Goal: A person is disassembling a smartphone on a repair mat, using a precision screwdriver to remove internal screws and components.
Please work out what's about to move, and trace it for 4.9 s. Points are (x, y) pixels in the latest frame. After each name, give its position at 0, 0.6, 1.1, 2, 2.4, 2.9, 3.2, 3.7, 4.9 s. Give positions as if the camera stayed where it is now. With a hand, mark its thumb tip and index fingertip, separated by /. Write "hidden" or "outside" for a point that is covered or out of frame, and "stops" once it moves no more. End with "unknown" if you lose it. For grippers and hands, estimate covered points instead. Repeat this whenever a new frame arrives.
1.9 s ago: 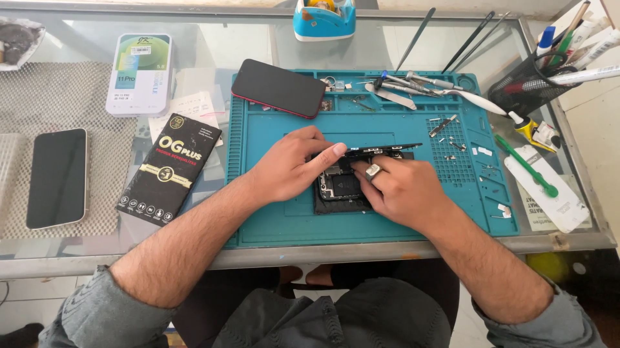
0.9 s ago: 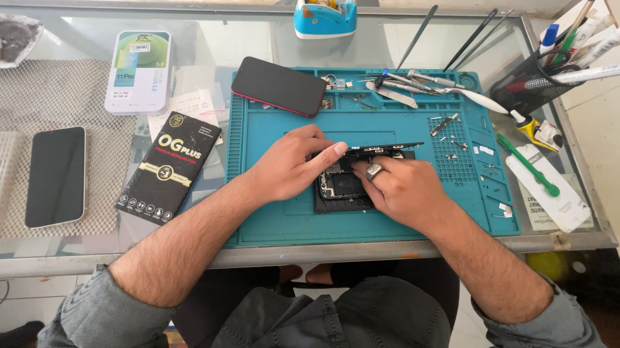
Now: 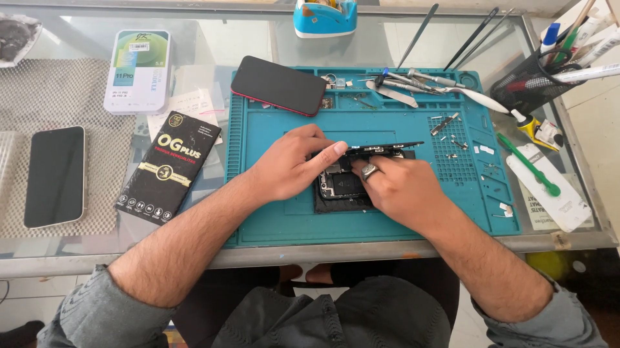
silver precision screwdriver: (431, 77) (431, 77) (431, 77) (431, 77) (431, 77) (431, 77) (431, 77) (431, 77) (503, 154)
left hand: (339, 145)/(341, 155) (339, 146)/(341, 155) (340, 146)/(341, 153) (340, 145)/(340, 155) (340, 146)/(340, 155) (340, 147)/(341, 157) (341, 143)/(320, 170) (341, 141)/(306, 171) (340, 144)/(319, 172)
right hand: (362, 168)/(367, 172) (365, 169)/(371, 178) (377, 167)/(373, 173) (363, 169)/(362, 171) (365, 169)/(364, 173) (369, 183)/(365, 183) (476, 92)/(467, 71) (432, 82)/(441, 88) (472, 167)/(535, 130)

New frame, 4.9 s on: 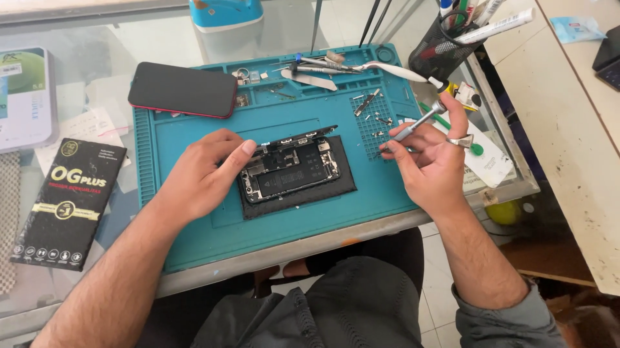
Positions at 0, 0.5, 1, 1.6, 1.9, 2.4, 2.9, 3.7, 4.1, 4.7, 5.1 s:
silver precision screwdriver: (415, 126) (414, 126) (413, 124) (406, 132) (404, 132) (408, 130) (405, 130) (404, 131) (415, 126) (294, 132) (301, 133)
black display panel of the opened smartphone: (291, 141) (290, 141) (291, 140) (291, 141) (291, 140) (291, 141) (292, 140) (292, 140) (292, 140) (273, 144) (278, 137)
left hand: (249, 144)/(239, 176) (249, 144)/(240, 174) (249, 144)/(257, 162) (249, 144)/(257, 159) (249, 144)/(257, 159) (249, 144)/(259, 159) (251, 144)/(259, 159) (250, 143)/(258, 160) (250, 144)/(255, 162) (250, 141)/(229, 173) (246, 134)/(249, 165)
right hand: (392, 143)/(438, 97) (392, 142)/(448, 92) (395, 140)/(403, 117) (388, 147)/(396, 129) (387, 148)/(395, 128) (389, 146)/(397, 127) (388, 146)/(396, 128) (387, 147)/(394, 129) (394, 141)/(404, 119) (291, 156)/(305, 90) (297, 151)/(313, 103)

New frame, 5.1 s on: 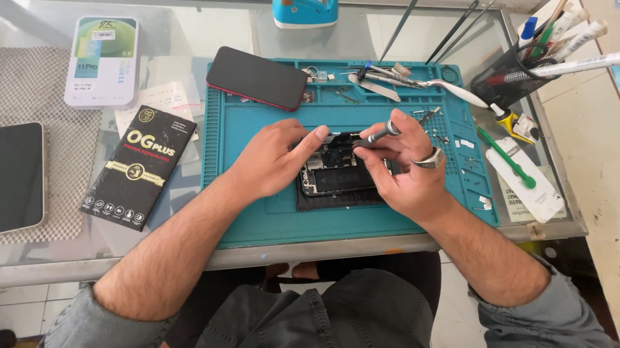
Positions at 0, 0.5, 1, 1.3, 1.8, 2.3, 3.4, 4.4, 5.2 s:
silver precision screwdriver: (376, 136) (369, 137) (367, 137) (364, 139) (364, 139) (364, 140) (476, 150) (453, 147) (343, 187)
left hand: (322, 129)/(310, 159) (323, 126)/(302, 163) (323, 127)/(304, 164) (323, 128)/(305, 163) (322, 127)/(304, 163) (322, 128)/(301, 164) (323, 130)/(287, 159) (323, 129)/(300, 163) (320, 128)/(300, 163)
right hand: (363, 154)/(397, 110) (359, 151)/(384, 112) (359, 152)/(382, 112) (359, 152)/(377, 116) (355, 155)/(374, 115) (356, 155)/(377, 117) (460, 156)/(463, 150) (443, 167)/(438, 159) (353, 167)/(349, 166)

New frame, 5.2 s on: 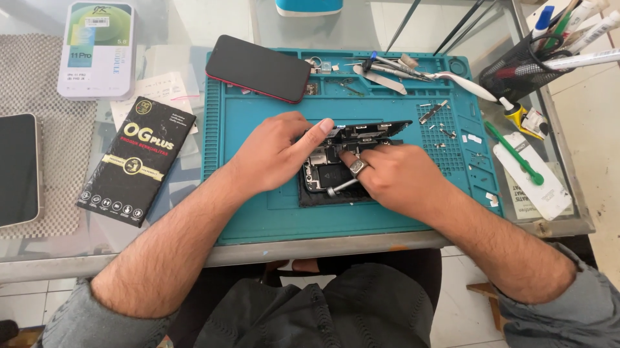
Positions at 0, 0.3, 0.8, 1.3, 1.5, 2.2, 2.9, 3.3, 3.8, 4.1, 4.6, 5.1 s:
silver precision screwdriver: (349, 183) (347, 182) (347, 181) (342, 180) (343, 181) (384, 169) (490, 139) (492, 149) (472, 152) (477, 152) (499, 155) (495, 155)
left hand: (327, 122)/(304, 158) (328, 122)/(304, 158) (328, 123)/(305, 158) (328, 123)/(304, 158) (328, 123)/(304, 159) (329, 123)/(306, 158) (329, 123)/(291, 150) stops
right hand: (360, 163)/(355, 161) (353, 167)/(354, 162) (355, 165)/(361, 166) (351, 167)/(360, 171) (350, 169)/(360, 171) (391, 178)/(369, 153) (475, 143)/(496, 128) (458, 159)/(552, 123) (447, 163)/(505, 130) (451, 163)/(512, 130) (473, 159)/(540, 133) (470, 161)/(533, 135)

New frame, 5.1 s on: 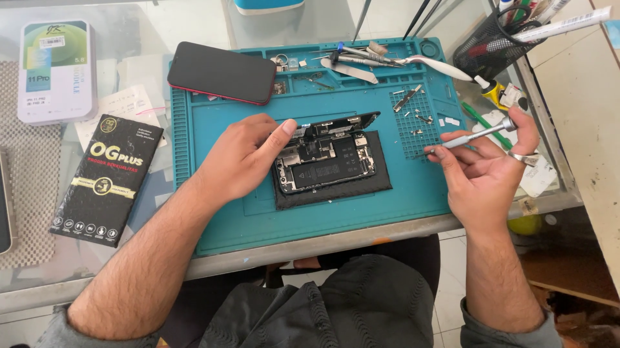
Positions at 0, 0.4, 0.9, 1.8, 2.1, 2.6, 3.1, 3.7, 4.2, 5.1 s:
silver precision screwdriver: (466, 138) (467, 140) (467, 140) (478, 138) (439, 135) (321, 135) (316, 137) (313, 139) (310, 141) (317, 140)
black display panel of the opened smartphone: (332, 126) (332, 125) (333, 125) (331, 127) (331, 128) (312, 130) stops
right hand: (443, 147)/(502, 114) (442, 147)/(504, 115) (443, 146)/(505, 115) (450, 144)/(522, 115) (413, 146)/(487, 101) (316, 158)/(331, 105) (312, 159)/(322, 113) (308, 160)/(317, 115) (312, 157)/(315, 118) (316, 153)/(321, 122)

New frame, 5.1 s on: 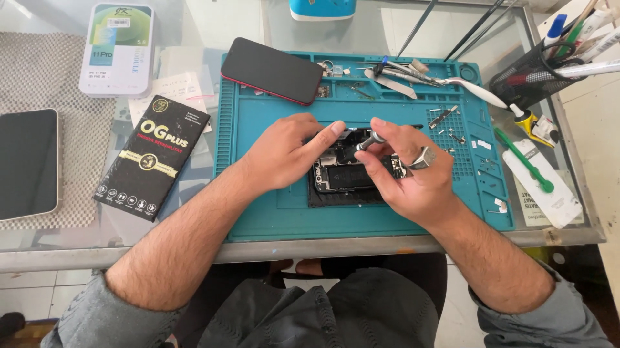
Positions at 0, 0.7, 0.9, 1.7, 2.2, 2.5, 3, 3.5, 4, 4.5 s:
silver precision screwdriver: (367, 143) (360, 145) (375, 136) (383, 136) (383, 137) (382, 136) (386, 137) (507, 148) (501, 159) (498, 159)
black display panel of the opened smartphone: (364, 132) (368, 132) (362, 133) (363, 132) (363, 132) (363, 131) (364, 132) (377, 135) stops
left hand: (340, 124)/(300, 154) (340, 125)/(317, 159) (340, 124)/(315, 159) (339, 125)/(311, 160) (339, 124)/(313, 160) (339, 124)/(312, 160) (340, 125)/(313, 160) (339, 131)/(311, 162) stops
right hand: (362, 156)/(376, 127) (356, 161)/(372, 116) (364, 155)/(395, 105) (373, 150)/(403, 107) (373, 152)/(400, 111) (373, 151)/(398, 110) (376, 152)/(406, 109) (474, 155)/(566, 123) (473, 167)/(547, 138) (472, 167)/(543, 138)

